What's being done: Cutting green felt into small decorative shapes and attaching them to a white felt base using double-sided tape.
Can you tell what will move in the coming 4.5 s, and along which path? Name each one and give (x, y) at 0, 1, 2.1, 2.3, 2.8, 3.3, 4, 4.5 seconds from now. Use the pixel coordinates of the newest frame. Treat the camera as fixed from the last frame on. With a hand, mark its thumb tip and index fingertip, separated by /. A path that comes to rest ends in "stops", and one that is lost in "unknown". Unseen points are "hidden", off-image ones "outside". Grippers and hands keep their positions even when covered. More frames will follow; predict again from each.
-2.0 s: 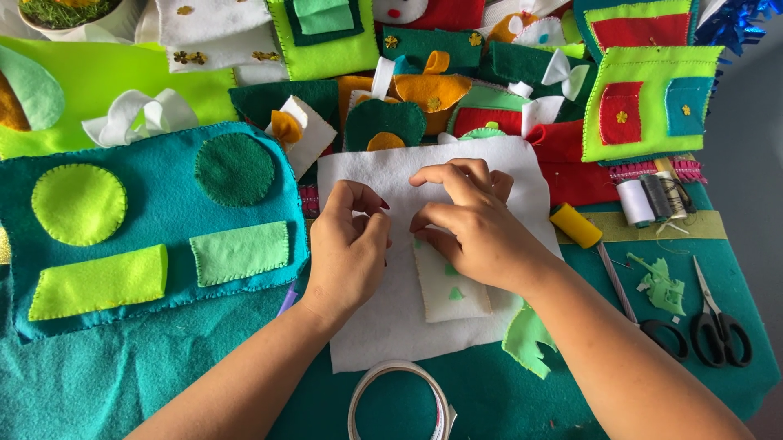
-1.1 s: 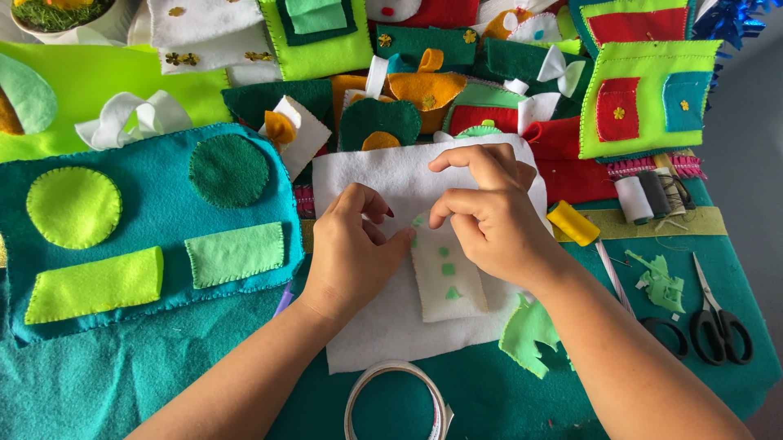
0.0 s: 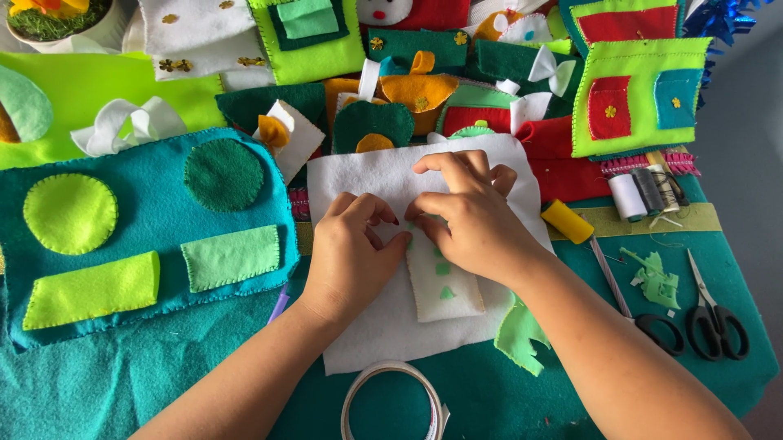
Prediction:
left hand: (400, 235)/(389, 221) (401, 237)/(389, 220) (396, 234)/(385, 220) (408, 242)/(384, 220) (391, 222)/(384, 217) (391, 237)/(385, 217) (392, 208)/(388, 240) (330, 199)/(315, 176)
right hand: (421, 219)/(421, 222) (426, 225)/(422, 224) (468, 192)/(440, 201) (520, 161)/(489, 161) (492, 176)/(463, 190) (459, 219)/(430, 232) (573, 119)/(586, 100) (654, 247)/(674, 212)

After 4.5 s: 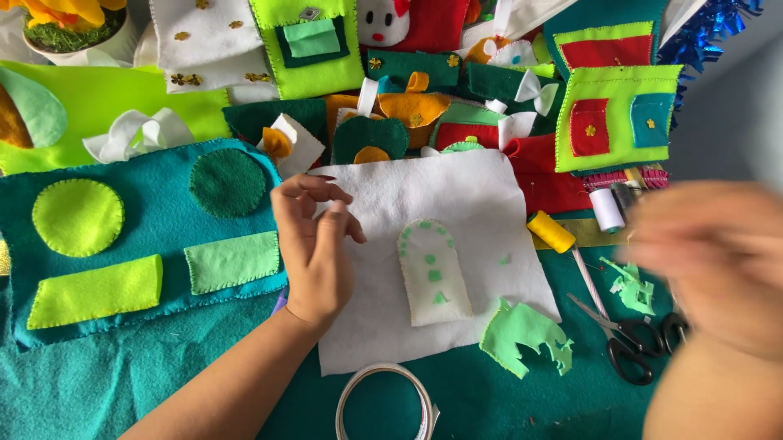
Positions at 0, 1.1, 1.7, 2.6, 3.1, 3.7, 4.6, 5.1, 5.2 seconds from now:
left hand: (333, 206)/(320, 184) (388, 245)/(376, 210) (402, 265)/(404, 227) (377, 254)/(409, 212) (385, 256)/(389, 218) (377, 254)/(385, 221) (407, 276)/(391, 226) (386, 252)/(386, 224) (386, 241)/(389, 240)
right hand: (629, 255)/(646, 223) (482, 237)/(459, 242) (486, 234)/(461, 240) (496, 231)/(470, 235) (493, 227)/(476, 230) (483, 220)/(471, 218) (478, 212)/(471, 213) (537, 168)/(529, 173) (558, 166)/(536, 170)

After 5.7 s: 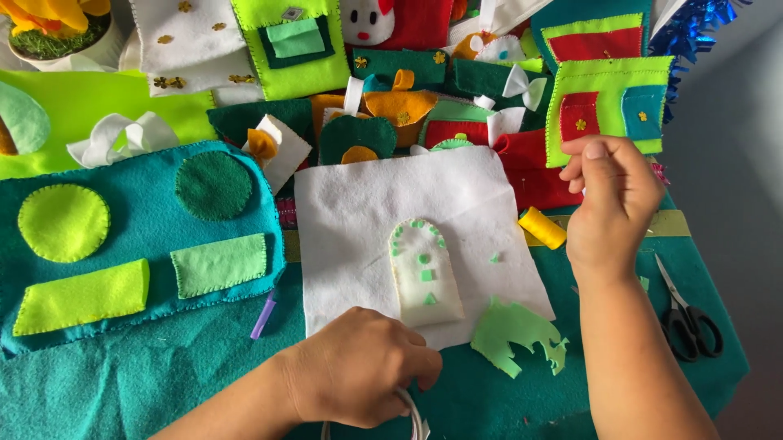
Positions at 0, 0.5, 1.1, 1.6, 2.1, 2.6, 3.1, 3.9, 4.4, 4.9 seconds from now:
roll of white double-sided tape: (373, 422) (292, 254) (363, 325) (434, 384) (429, 394) (428, 414) (430, 406) (460, 418) (463, 417) (459, 411)
large jagged light green felt scrap: (517, 334) (517, 334) (517, 334) (517, 334) (517, 334) (509, 340) (633, 272) (634, 278) stops
left hand: (398, 394)/(414, 389) (308, 216)/(330, 208) (381, 285)/(413, 284) (434, 354)/(466, 351) (448, 407)/(413, 381) outside/(410, 412) (427, 429)/(469, 366) outside/(492, 409) outside/(492, 407) outside/(488, 392)
right hand: (593, 146)/(566, 149) (561, 153)/(542, 153) (462, 233)/(452, 229) (470, 345)/(465, 337) (737, 255)/(717, 247) (507, 352)/(502, 329) (602, 273)/(638, 242) (470, 251)/(461, 234) (501, 256)/(504, 256) (614, 271)/(607, 260)

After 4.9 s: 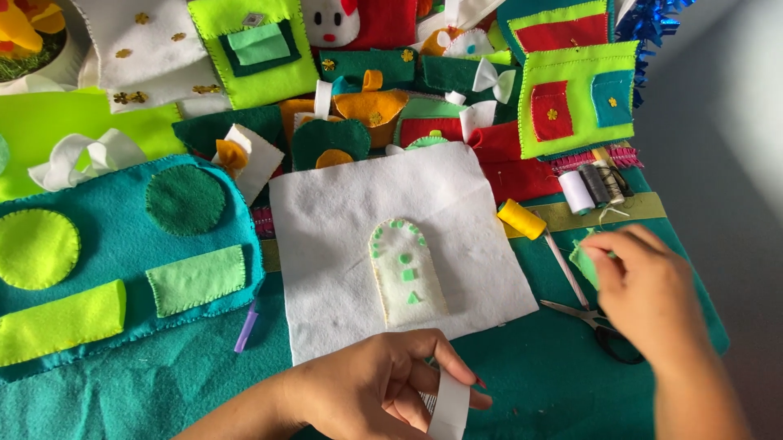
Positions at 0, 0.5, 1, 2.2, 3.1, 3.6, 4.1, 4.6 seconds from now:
roll of white double-sided tape: (445, 406) (445, 400) (442, 385) (431, 371) (415, 392) (417, 395) (416, 399) (409, 410)
black-handled scissors: (599, 324) (599, 324) (578, 329) (431, 333) (498, 375) (479, 382) (490, 382) (490, 390)
left hand: outside/(474, 384) outside/(481, 364) (439, 395)/(467, 329) (437, 384)/(455, 314) (439, 327)/(454, 334) (444, 339)/(461, 343) (443, 345)/(449, 351) (447, 357)/(451, 371)
right hand: (594, 254)/(587, 244) (624, 349)/(625, 315) (561, 355)/(585, 296) (468, 345)/(468, 306) (512, 426)/(506, 402) (481, 413)/(492, 421) (494, 411)/(501, 417) (494, 436)/(498, 424)

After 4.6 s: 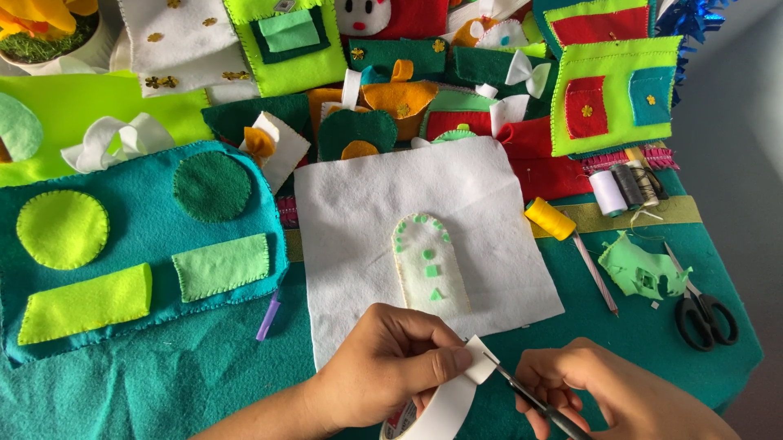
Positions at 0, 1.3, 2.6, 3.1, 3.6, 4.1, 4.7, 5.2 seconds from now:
roll of white double-sided tape: (428, 407) (430, 403) (216, 356) stops
black-handled scissors: (526, 394) (519, 382) (473, 190) (452, 213) (451, 216) (464, 204) (429, 255) (426, 255)
small strip of white tape: hidden (479, 344) (422, 189) (408, 216) (407, 218) (372, 189) (397, 215) (402, 220)
left hand: (469, 356)/(472, 371) (471, 357)/(478, 362) (411, 211)/(405, 176) (389, 211)/(391, 208) (390, 214)/(387, 211) (353, 184)/(365, 190) (381, 213)/(393, 233) (386, 221)/(399, 235)
right hand: (514, 439)/(517, 427) (514, 431)/(535, 417) (487, 204)/(491, 172) (473, 223)/(473, 198) (466, 226)/(470, 203) (454, 247)/(485, 189) (434, 302)/(420, 291) (431, 307)/(420, 295)

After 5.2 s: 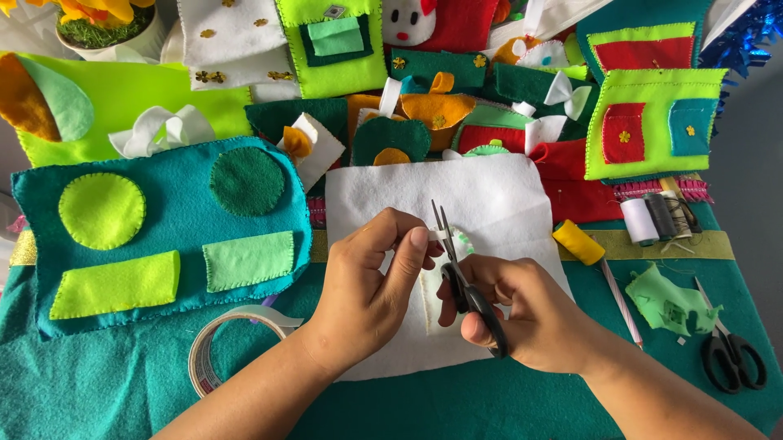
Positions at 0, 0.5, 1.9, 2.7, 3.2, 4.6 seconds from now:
black-handled scissors: (456, 271) (456, 269) (455, 250) (435, 280) (384, 236) (382, 254)
small strip of white tape: (437, 235) (436, 236) (438, 263) (426, 250) (418, 230) (391, 205)
left hand: (421, 234)/(431, 249) (419, 235)/(431, 243) (423, 249)/(473, 237) (410, 235)/(466, 275) (407, 226)/(381, 267) (367, 209)/(397, 178)
right hand: (461, 325)/(445, 311) (459, 325)/(450, 307) (500, 248)/(505, 236) (501, 233)/(494, 236) (446, 264)/(434, 237) (430, 258)/(390, 233)

